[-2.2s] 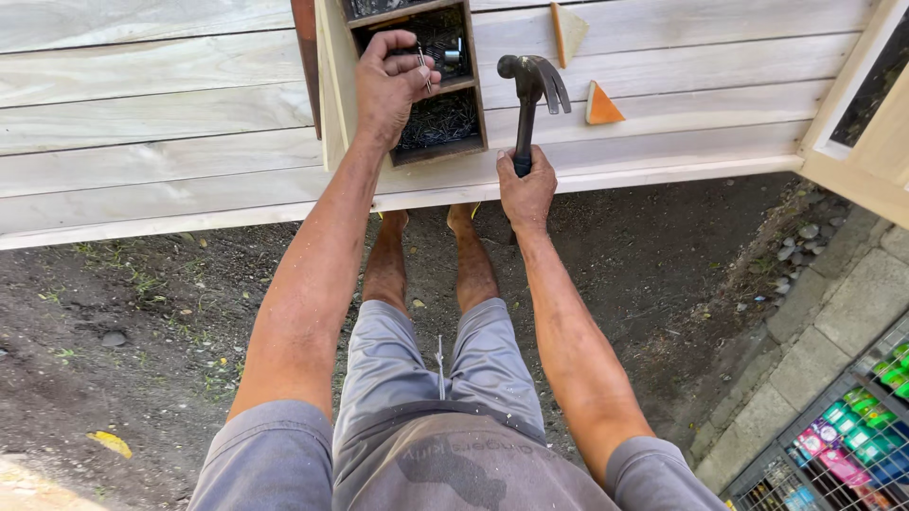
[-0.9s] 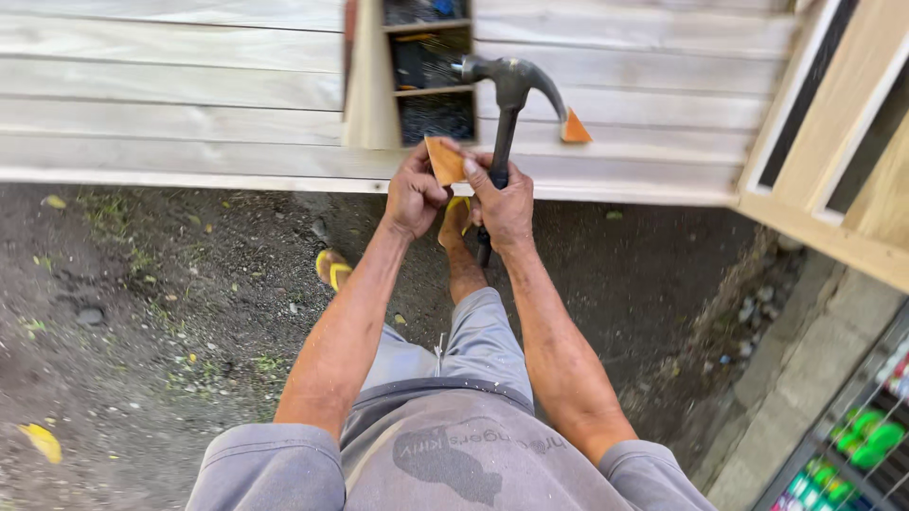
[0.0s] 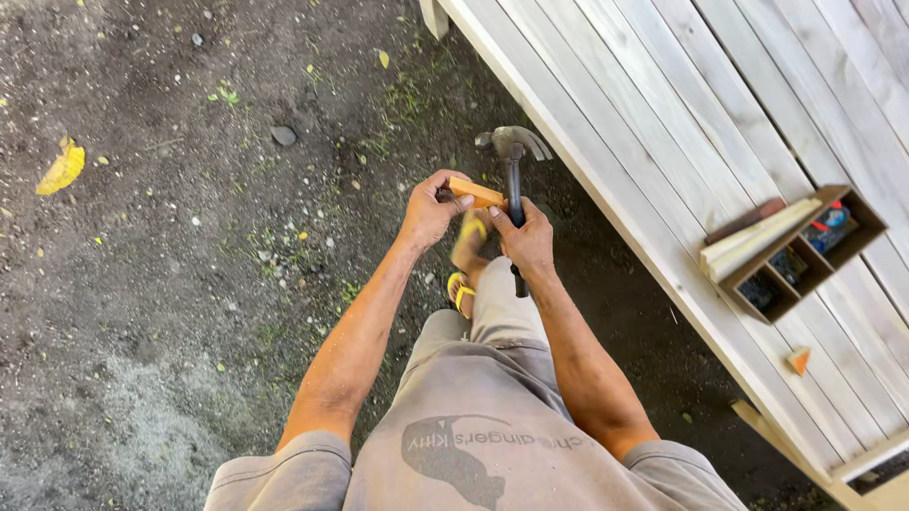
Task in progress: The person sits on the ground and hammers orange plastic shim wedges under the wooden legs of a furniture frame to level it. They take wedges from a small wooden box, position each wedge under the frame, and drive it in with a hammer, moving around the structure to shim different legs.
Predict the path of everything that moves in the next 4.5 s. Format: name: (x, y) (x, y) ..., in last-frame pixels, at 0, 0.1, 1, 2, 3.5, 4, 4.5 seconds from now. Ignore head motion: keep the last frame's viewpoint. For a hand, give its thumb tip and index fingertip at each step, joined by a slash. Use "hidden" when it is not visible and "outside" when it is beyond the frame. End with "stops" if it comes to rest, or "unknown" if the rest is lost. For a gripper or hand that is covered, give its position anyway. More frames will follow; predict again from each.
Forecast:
black claw hammer: (514, 192) (501, 157) outside outside (494, 12) (487, 6) (481, 10)
orange triangular wedge: (476, 193) (454, 164) outside outside outside stops
left hand: (473, 201)/(469, 184) (453, 174)/(447, 157) outside outside outside outside outside
right hand: (493, 211)/(501, 214) (480, 175)/(493, 179) outside/(436, 11) outside outside outside outside/(462, 6)

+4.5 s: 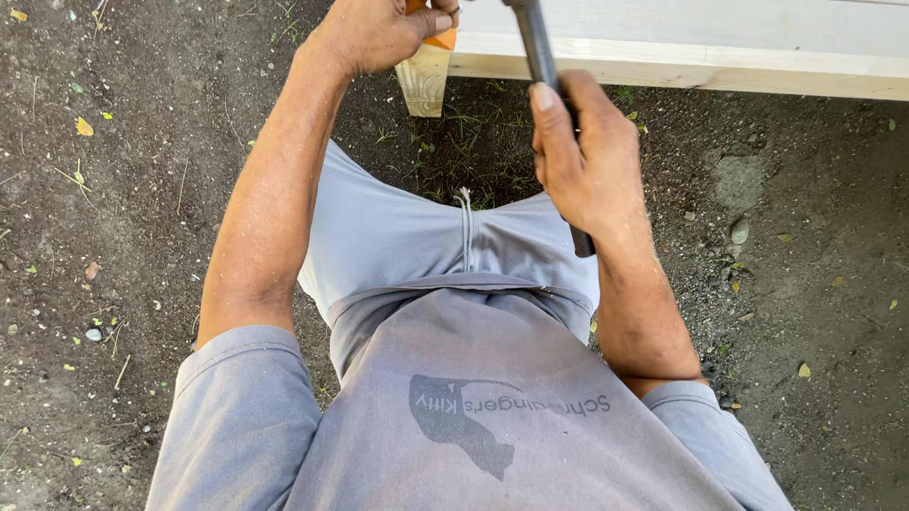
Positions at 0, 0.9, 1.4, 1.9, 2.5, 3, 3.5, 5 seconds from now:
black claw hammer: (545, 78) (539, 66) (620, 56) (620, 56) (620, 56) (620, 56) (620, 56) outside
orange triangular wedge: (439, 33) (436, 30) hidden hidden outside outside outside outside
right hand: (545, 92)/(541, 108) (545, 85)/(557, 98) (556, 130)/(561, 134) (532, 141)/(544, 122) (484, 115)/(514, 112) outside unknown

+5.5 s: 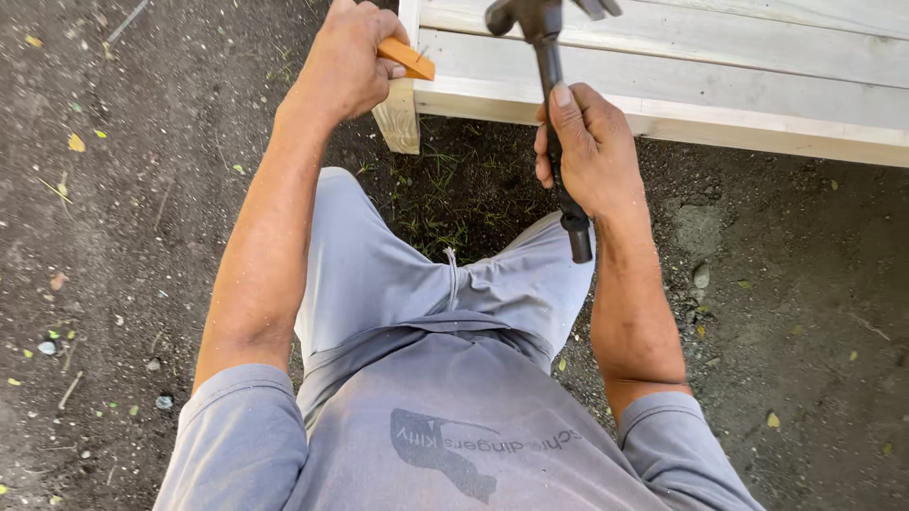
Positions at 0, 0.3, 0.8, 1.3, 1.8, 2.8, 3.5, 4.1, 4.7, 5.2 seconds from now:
black claw hammer: (554, 97) (501, 69) (579, 47) (470, 83) (477, 31) (438, 62) (510, 188) (463, 198) (439, 189) (450, 179)
orange triangular wedge: (408, 60) (404, 64) (407, 67) (406, 65) (408, 64) (412, 66) (474, 164) hidden hidden hidden
metal nails: (423, 54) (419, 54) (425, 60) (424, 58) (424, 58) (426, 62) (492, 164) hidden hidden hidden
left hand: (400, 65)/(398, 41) (394, 71)/(393, 48) (402, 78)/(400, 51) (426, 58)/(403, 58) (424, 59)/(406, 57) (428, 63)/(408, 60) (472, 159)/(486, 146) (439, 139)/(430, 121) (428, 136)/(426, 108) (443, 149)/(424, 128)
right hand: (561, 88)/(543, 121) (540, 88)/(520, 127) (637, 85)/(575, 123) (506, 102)/(488, 143) (523, 76)/(502, 117) (499, 92)/(483, 138) (506, 204)/(507, 203) (452, 185)/(458, 188) (439, 168)/(439, 171) (442, 168)/(445, 172)

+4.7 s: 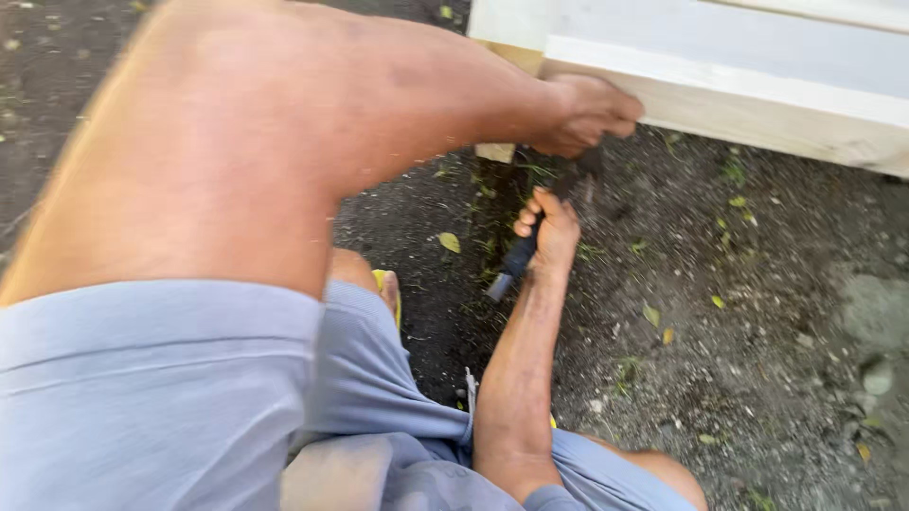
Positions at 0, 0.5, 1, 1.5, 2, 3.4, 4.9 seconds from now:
black claw hammer: (545, 210) (557, 200) (552, 221) (545, 221) (521, 196) (513, 210) (526, 190)
left hand: (537, 145)/(542, 109) (554, 162)/(536, 133) (554, 152)/(540, 128) (552, 148)/(545, 126) (553, 154)/(543, 139) (561, 158)/(554, 142) (564, 94)/(595, 53)
right hand: (541, 185)/(541, 189) (544, 186)/(546, 191) (539, 207)/(541, 211) (532, 205)/(534, 210) (540, 134)/(544, 139) (558, 115)/(574, 109) (532, 112)/(551, 97)

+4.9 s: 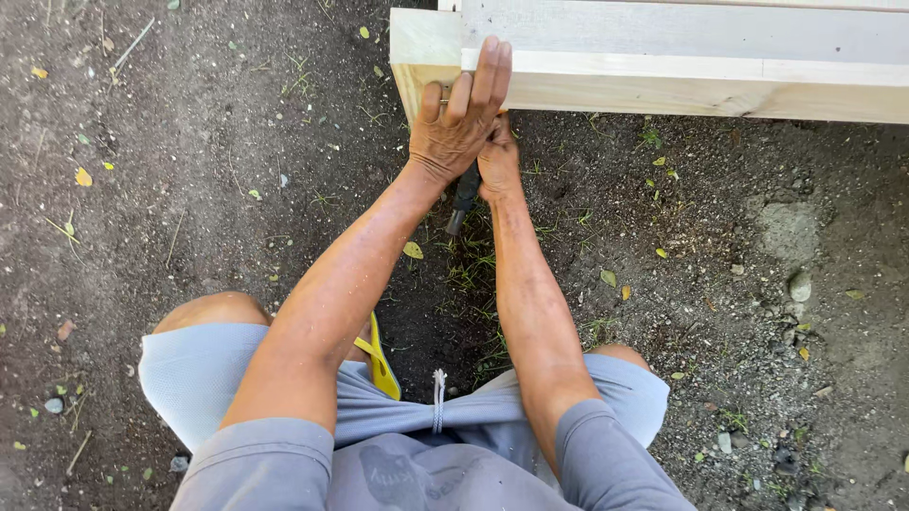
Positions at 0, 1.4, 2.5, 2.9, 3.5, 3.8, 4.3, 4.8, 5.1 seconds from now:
black claw hammer: (467, 187) (490, 162) (497, 147) (531, 174) (540, 183) (527, 185) (538, 186) (562, 188) (534, 186)
left hand: (482, 94)/(499, 56) (493, 123)/(418, 78) (505, 100)/(414, 83) (498, 106)/(414, 90) (494, 106)/(410, 87) (489, 109)/(406, 90) (493, 105)/(410, 91) stops
right hand: (458, 115)/(471, 99) (474, 109)/(494, 81) (471, 120)/(494, 79) (516, 147)/(521, 141) (524, 168)/(528, 154) (520, 178)/(524, 165) (524, 181)/(525, 163) (540, 177)/(547, 158) (523, 179)/(525, 162)

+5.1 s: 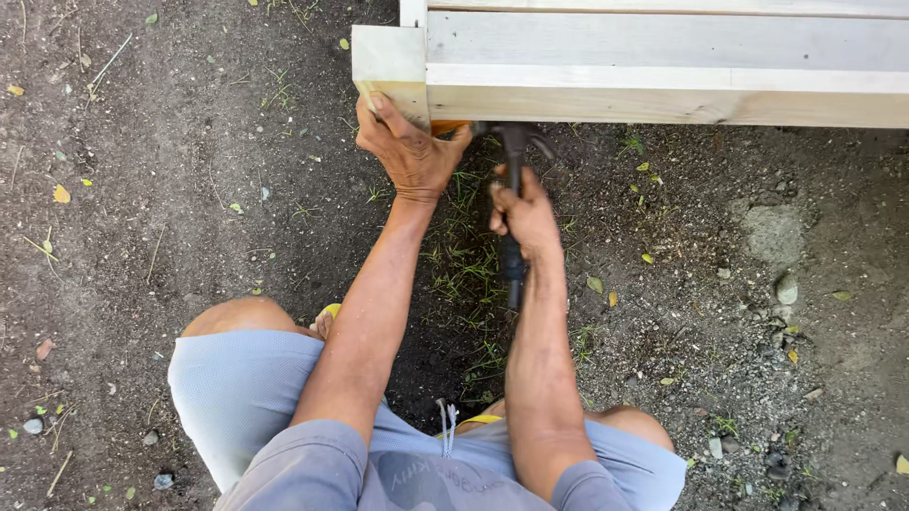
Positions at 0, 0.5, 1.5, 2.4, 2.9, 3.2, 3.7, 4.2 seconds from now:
black claw hammer: (514, 196) (543, 197) (505, 199) (502, 200) (519, 199) (492, 200) (502, 196) (529, 198)
left hand: (474, 117)/(380, 101) (469, 120)/(383, 105) (470, 120)/(383, 105) (469, 119)/(380, 105) (472, 124)/(386, 104) (471, 123)/(381, 104) (457, 120)/(381, 95) (448, 122)/(381, 89)
right hand: (503, 189)/(505, 172) (523, 187)/(528, 170) (495, 194)/(498, 180) (485, 192)/(489, 180) (505, 191)/(510, 179) (480, 195)/(486, 184) (487, 187)/(489, 175) (517, 188)/(523, 175)

